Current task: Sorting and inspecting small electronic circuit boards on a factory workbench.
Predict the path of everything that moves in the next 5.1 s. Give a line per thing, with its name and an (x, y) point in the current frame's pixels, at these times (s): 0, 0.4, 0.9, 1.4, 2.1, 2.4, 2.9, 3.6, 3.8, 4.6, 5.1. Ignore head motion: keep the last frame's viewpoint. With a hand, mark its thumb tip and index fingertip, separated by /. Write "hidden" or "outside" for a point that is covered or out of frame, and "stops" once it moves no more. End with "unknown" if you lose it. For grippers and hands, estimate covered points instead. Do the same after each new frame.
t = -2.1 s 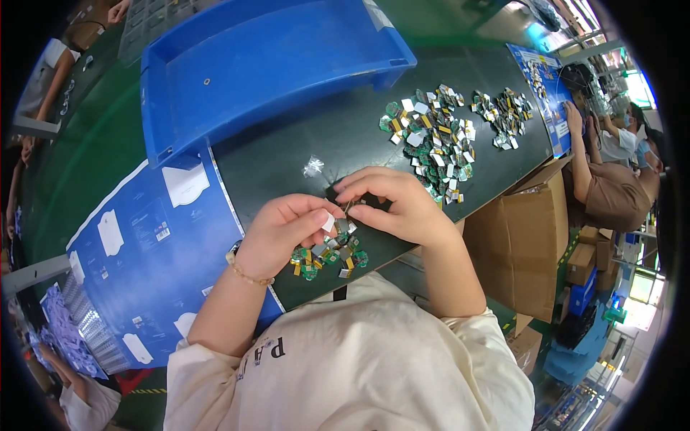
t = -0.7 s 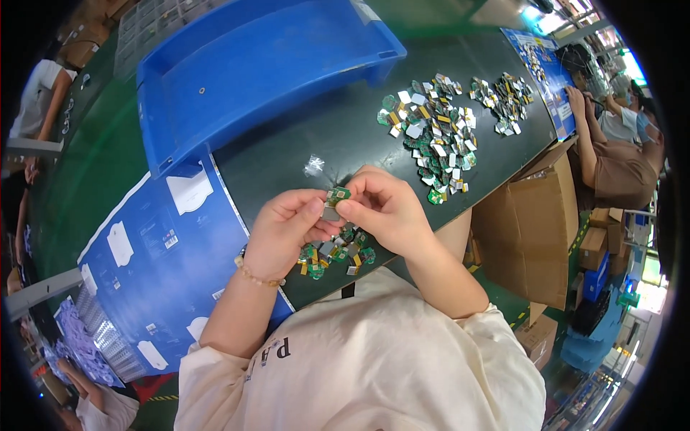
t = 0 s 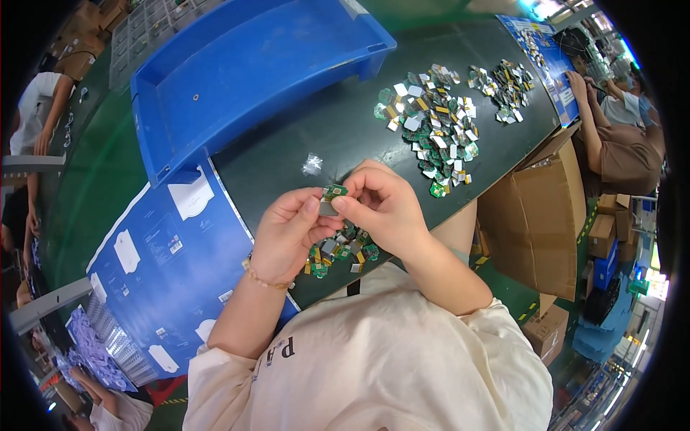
small green circuit board with attached display: (332, 199) (331, 199) (335, 199) (334, 193) (326, 193) (326, 190) (270, 164) (357, 199) (357, 199) (357, 199) hidden
small green circuit board with attached display: hidden hidden hidden hidden hidden hidden hidden hidden hidden (441, 146) (325, 199)
left hand: (306, 199)/(326, 193) (306, 199)/(322, 191) (322, 210)/(326, 198) (316, 212)/(324, 203) (318, 211)/(323, 198) (319, 211)/(321, 196) (272, 180)/(271, 162) (329, 216)/(327, 211) (341, 224)/(338, 215) (334, 217)/(343, 206) (319, 208)/(327, 206)
right hand: (335, 204)/(346, 200) (334, 202)/(348, 198) (337, 201)/(355, 197) (338, 202)/(344, 186) (341, 195)/(346, 190) (340, 188)/(345, 184) (324, 165)/(325, 160) (461, 152)/(461, 141) (459, 166)/(462, 154) (447, 144)/(447, 144) (339, 209)/(340, 208)

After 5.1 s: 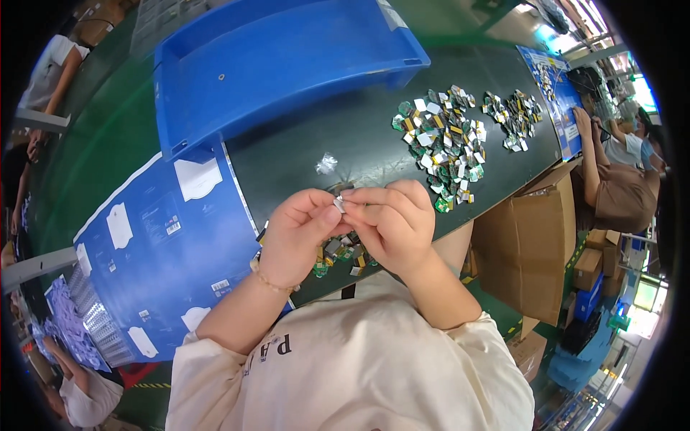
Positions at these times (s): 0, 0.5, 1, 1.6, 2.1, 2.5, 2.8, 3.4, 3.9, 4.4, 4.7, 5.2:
small green circuit board with attached display: (340, 200) (327, 189) (322, 187) (328, 199) (354, 208) (364, 218) (366, 219) (361, 211) (359, 209) (352, 206) stops
left hand: (332, 208)/(340, 208) (321, 199)/(321, 198) (317, 202)/(319, 194) (297, 195)/(325, 190) (338, 208)/(346, 199) (343, 214)/(350, 209) (350, 222)/(355, 211) (340, 213)/(356, 212) (335, 208)/(351, 202) (329, 200)/(346, 195) stops
right hand: (351, 212)/(355, 210) (366, 190)/(356, 165) (340, 200)/(333, 186) (350, 218)/(332, 184) (374, 209)/(369, 190) (381, 222)/(380, 212) (374, 219)/(375, 217) (361, 218)/(363, 217) (359, 213)/(369, 211) (354, 210)/(372, 206) stops

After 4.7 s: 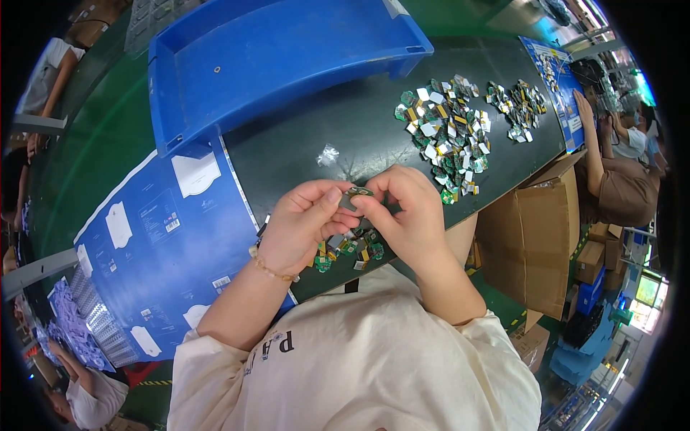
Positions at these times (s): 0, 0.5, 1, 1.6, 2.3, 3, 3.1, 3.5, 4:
left hand: (331, 191)/(348, 187) (331, 191)/(346, 187) (344, 212)/(349, 204) (331, 199)/(346, 188) (325, 200)/(350, 187) (331, 205)/(339, 181) (337, 206)/(340, 183) (343, 210)/(346, 187) (343, 208)/(346, 184)
right hand: (357, 201)/(375, 197) (356, 199)/(375, 195) (360, 204)/(377, 197) (348, 217)/(358, 189) (347, 206)/(365, 187) (354, 200)/(363, 186) (359, 196)/(367, 183) (361, 195)/(369, 189) (363, 192)/(371, 184)

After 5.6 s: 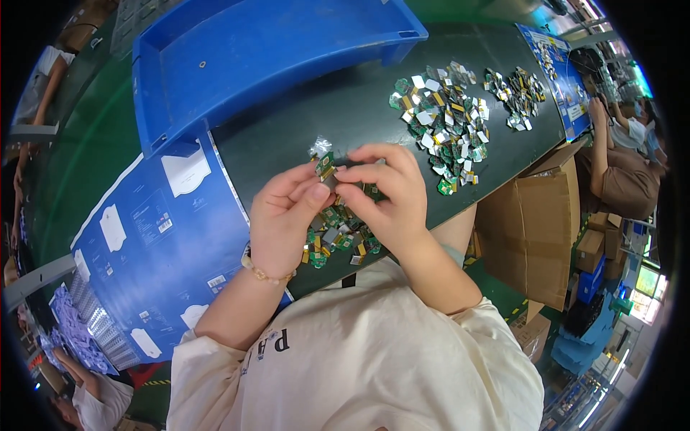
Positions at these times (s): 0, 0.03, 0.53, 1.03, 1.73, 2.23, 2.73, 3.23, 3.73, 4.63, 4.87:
small green circuit board with attached display: (327, 172) (326, 173) (274, 148) (266, 166) stops
small green circuit board with attached display: hidden hidden hidden (429, 119) (387, 154) (316, 178) (315, 177) (324, 175) (325, 173) stops
left hand: (318, 188)/(320, 160) (318, 188)/(320, 161) (262, 157)/(272, 143) (343, 203)/(346, 191) (346, 224)/(361, 212) (322, 199)/(323, 178) (320, 192)/(325, 173) (321, 191)/(327, 170) (322, 192)/(331, 175) (317, 184)/(333, 177) (318, 185)/(328, 176)
right hand: (343, 192)/(343, 177) (342, 189)/(343, 174) (329, 144)/(330, 134) (431, 121)/(433, 110) (399, 144)/(390, 133) (334, 183)/(326, 166) (331, 186)/(333, 169) (341, 181)/(347, 168) (342, 180)/(351, 173) stops

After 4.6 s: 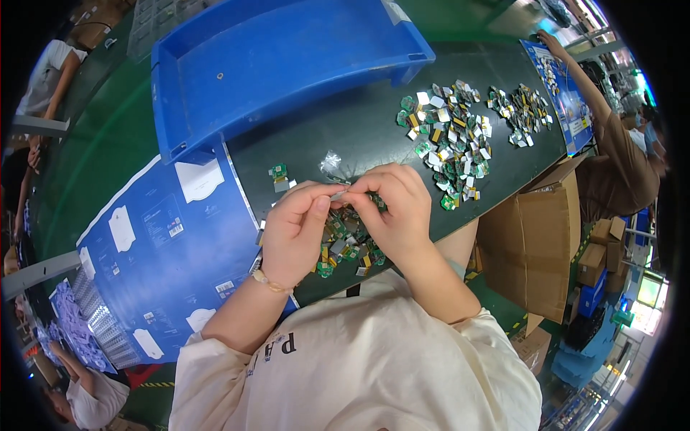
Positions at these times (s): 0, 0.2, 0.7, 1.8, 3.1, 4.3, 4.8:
small green circuit board with attached display: (339, 190) (341, 188) (342, 191) (327, 172) (365, 222) (356, 203) (356, 202)
left hand: (328, 196)/(343, 190) (329, 198)/(339, 189) (333, 200)/(342, 192) (320, 191)/(320, 168) (345, 215)/(359, 208) (335, 197)/(350, 193) (336, 195)/(350, 192)
right hand: (349, 195)/(359, 190) (351, 193)/(361, 190) (353, 195)/(363, 192) (377, 111)/(346, 84) (367, 229)/(381, 223) (357, 208)/(371, 204) (355, 208)/(372, 202)

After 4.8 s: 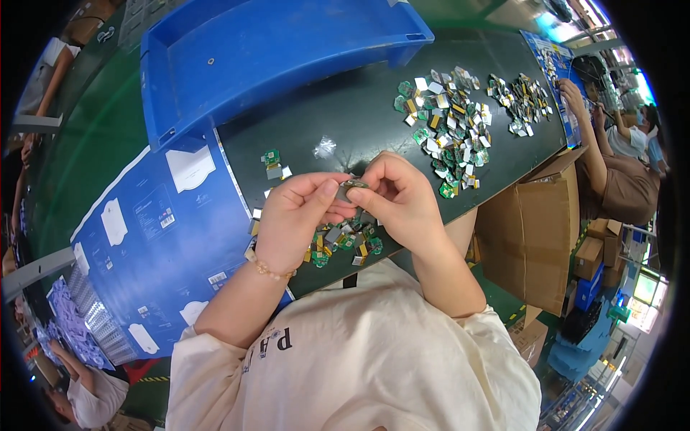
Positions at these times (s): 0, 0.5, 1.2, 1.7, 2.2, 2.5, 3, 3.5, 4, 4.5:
small green circuit board with attached display: (351, 190) (356, 188) (345, 177) (347, 181) (341, 173) (335, 174) (335, 172) (332, 172) (335, 172) (279, 154)
left hand: (331, 181)/(345, 179) (341, 203)/(344, 191) (326, 191)/(339, 180) (336, 201)/(341, 184) (330, 192)/(339, 173) (328, 189)/(340, 173) (330, 191)/(338, 168) (327, 191)/(332, 166) (329, 192)/(334, 169) (274, 166)/(284, 147)
right hand: (351, 195)/(368, 190) (353, 194)/(367, 177) (350, 192)/(361, 182) (358, 189)/(367, 183) (354, 194)/(364, 189) (351, 196)/(351, 175) (352, 199)/(356, 183) (354, 196)/(347, 174) (351, 184)/(353, 171) (334, 147)/(340, 141)

